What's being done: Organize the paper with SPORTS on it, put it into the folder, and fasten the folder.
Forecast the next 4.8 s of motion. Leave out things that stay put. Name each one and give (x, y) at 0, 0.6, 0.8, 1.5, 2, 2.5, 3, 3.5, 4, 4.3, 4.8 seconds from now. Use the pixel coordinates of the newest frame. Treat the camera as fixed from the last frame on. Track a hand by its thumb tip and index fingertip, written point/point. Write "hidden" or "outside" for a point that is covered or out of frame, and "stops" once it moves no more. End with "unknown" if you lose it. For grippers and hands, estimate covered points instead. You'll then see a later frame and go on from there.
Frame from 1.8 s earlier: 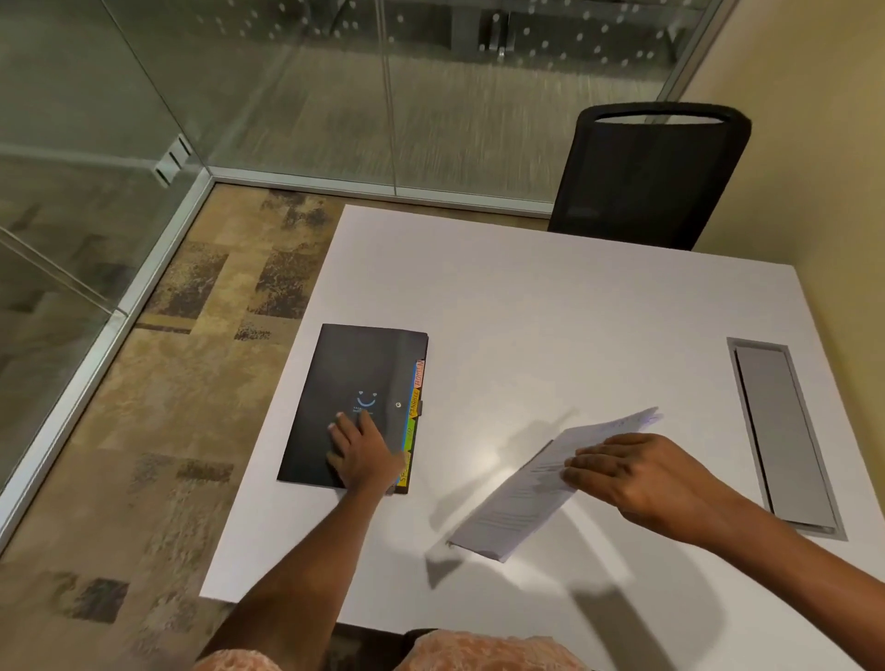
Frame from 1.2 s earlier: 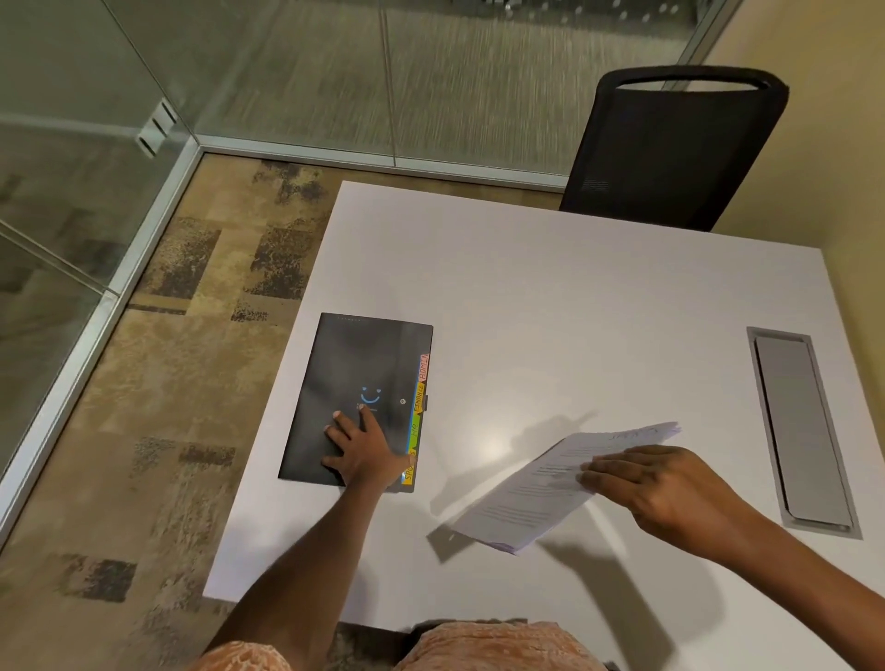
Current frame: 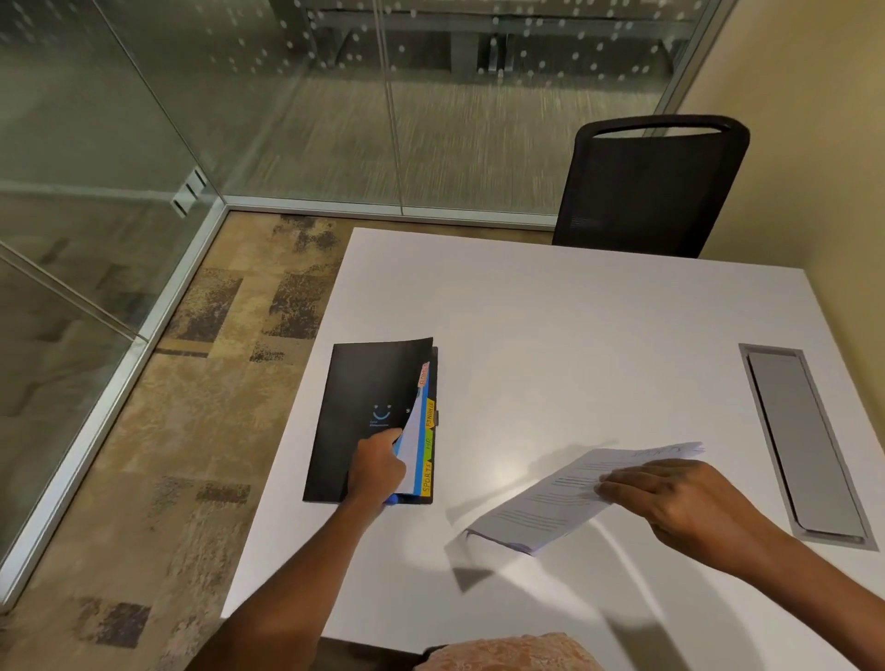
black expanding folder with smiley logo: (371, 419) (397, 412) (384, 413) (339, 409) (345, 408) (370, 406) (411, 424) (414, 433) (416, 436) (416, 432) (409, 428)
white printed paper marked SPORTS: (571, 495) (553, 494) (549, 494) (540, 493) (542, 493) (544, 478) (567, 420) (516, 388) (502, 421) (470, 457) (447, 463)
left hand: (404, 458)/(398, 440) (354, 445)/(361, 419) (338, 454)/(350, 422) (313, 455)/(337, 409) (357, 447)/(328, 400) (361, 447)/(343, 399) (378, 462)/(387, 426) (376, 477)/(395, 444) (385, 474)/(397, 444) (392, 471)/(401, 442) (400, 469)/(401, 447)
right hand: (654, 488)/(609, 486) (636, 484)/(589, 483) (629, 482)/(584, 481) (632, 497)/(579, 484) (634, 501)/(580, 487) (642, 482)/(582, 468) (661, 409)/(609, 401) (574, 383)/(541, 373) (550, 420)/(526, 409) (503, 462)/(505, 455) (480, 446)/(480, 452)

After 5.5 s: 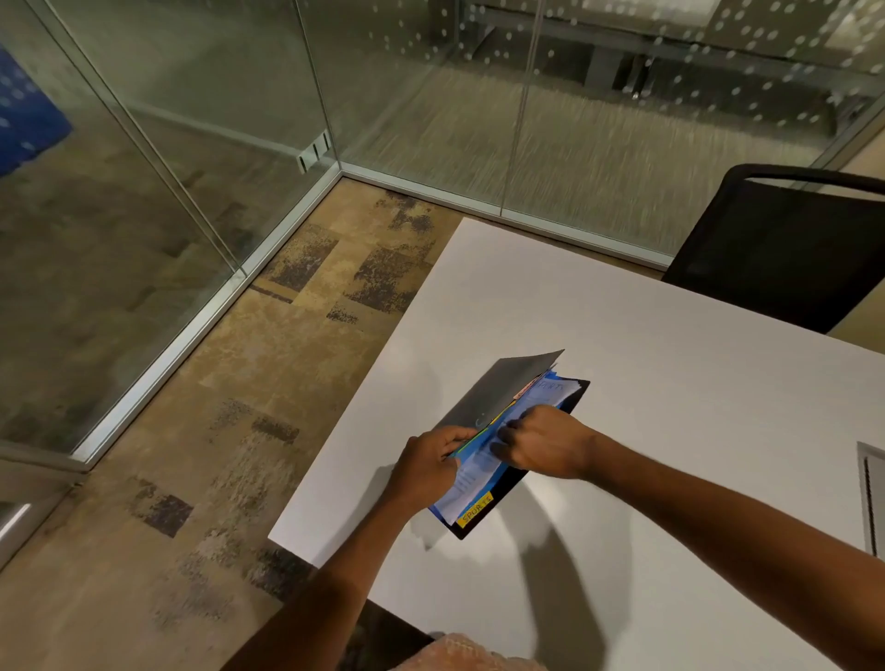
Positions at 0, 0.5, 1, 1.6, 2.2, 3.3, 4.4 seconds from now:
left hand: (448, 458)/(465, 433) (447, 457)/(462, 428) (485, 467)/(489, 441) (515, 500)/(508, 474) (459, 454)/(452, 425) (462, 480)/(460, 426) (487, 491)/(475, 425)
right hand: (517, 445)/(509, 442) (503, 435)/(498, 430) (544, 461)/(535, 432) (595, 545)/(587, 532) (547, 483)/(546, 471) (551, 479)/(550, 467) (568, 494)/(557, 480)

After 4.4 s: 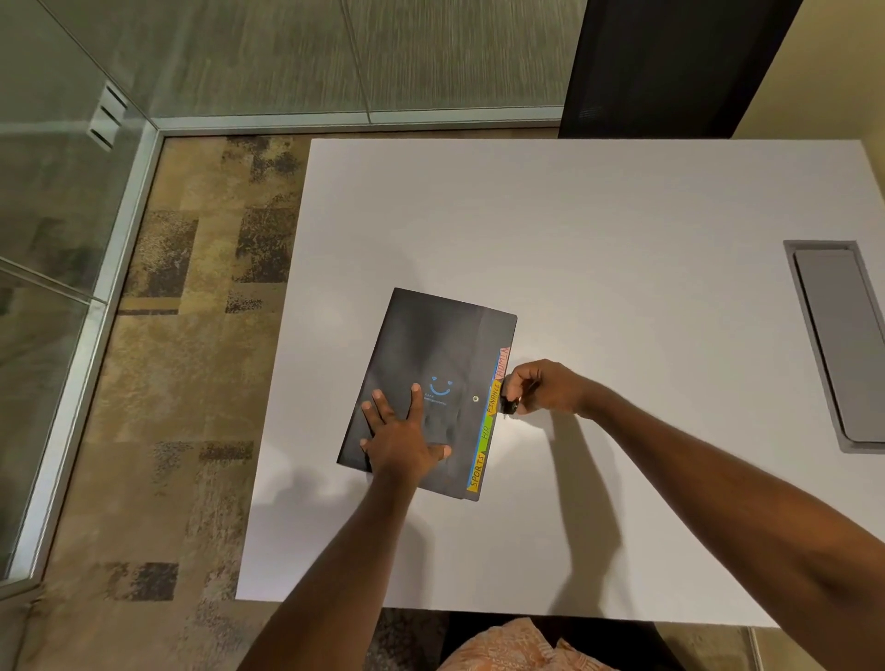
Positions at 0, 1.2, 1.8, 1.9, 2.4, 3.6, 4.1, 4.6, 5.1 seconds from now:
left hand: (451, 446)/(413, 384) (451, 446)/(413, 383) (451, 446)/(413, 383) (451, 445)/(413, 382) (448, 452)/(414, 386) (448, 451)/(416, 385) (448, 451)/(415, 385) (448, 451)/(415, 386) (414, 425)/(397, 399)
right hand: (533, 413)/(517, 405) (481, 401)/(488, 400) (477, 404)/(494, 397) (474, 404)/(494, 396) (483, 402)/(490, 394) (474, 410)/(490, 400) (492, 400)/(486, 400) (485, 396)/(484, 393) (503, 396)/(506, 391)

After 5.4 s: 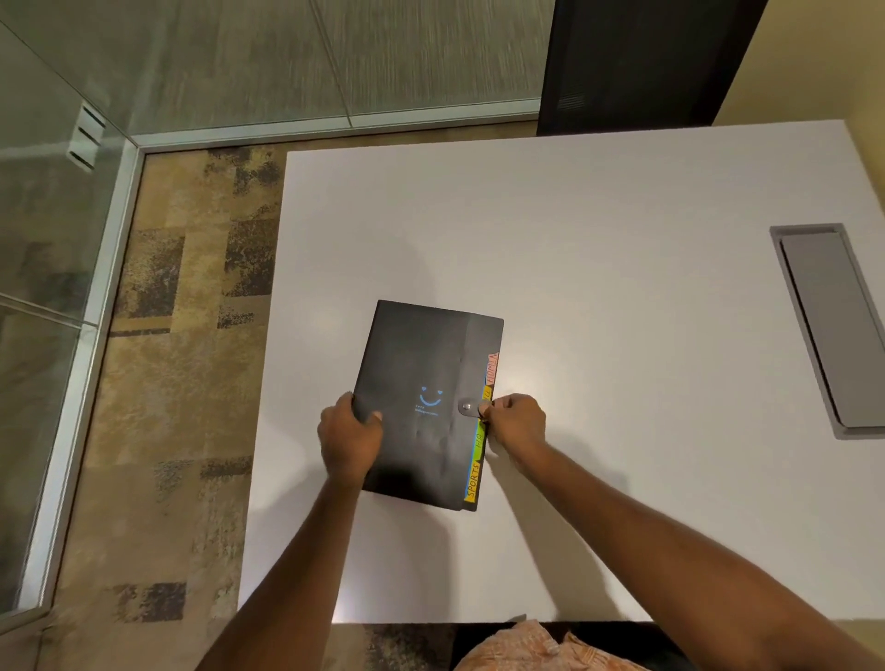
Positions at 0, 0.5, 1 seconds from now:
black expanding folder with smiley logo: (427, 403) (523, 387) (610, 370)
left hand: (376, 415)/(360, 406) (459, 415)/(460, 405) (546, 405)/(546, 381)
right hand: (488, 408)/(495, 418) (578, 369)/(582, 374) (677, 378)/(665, 367)

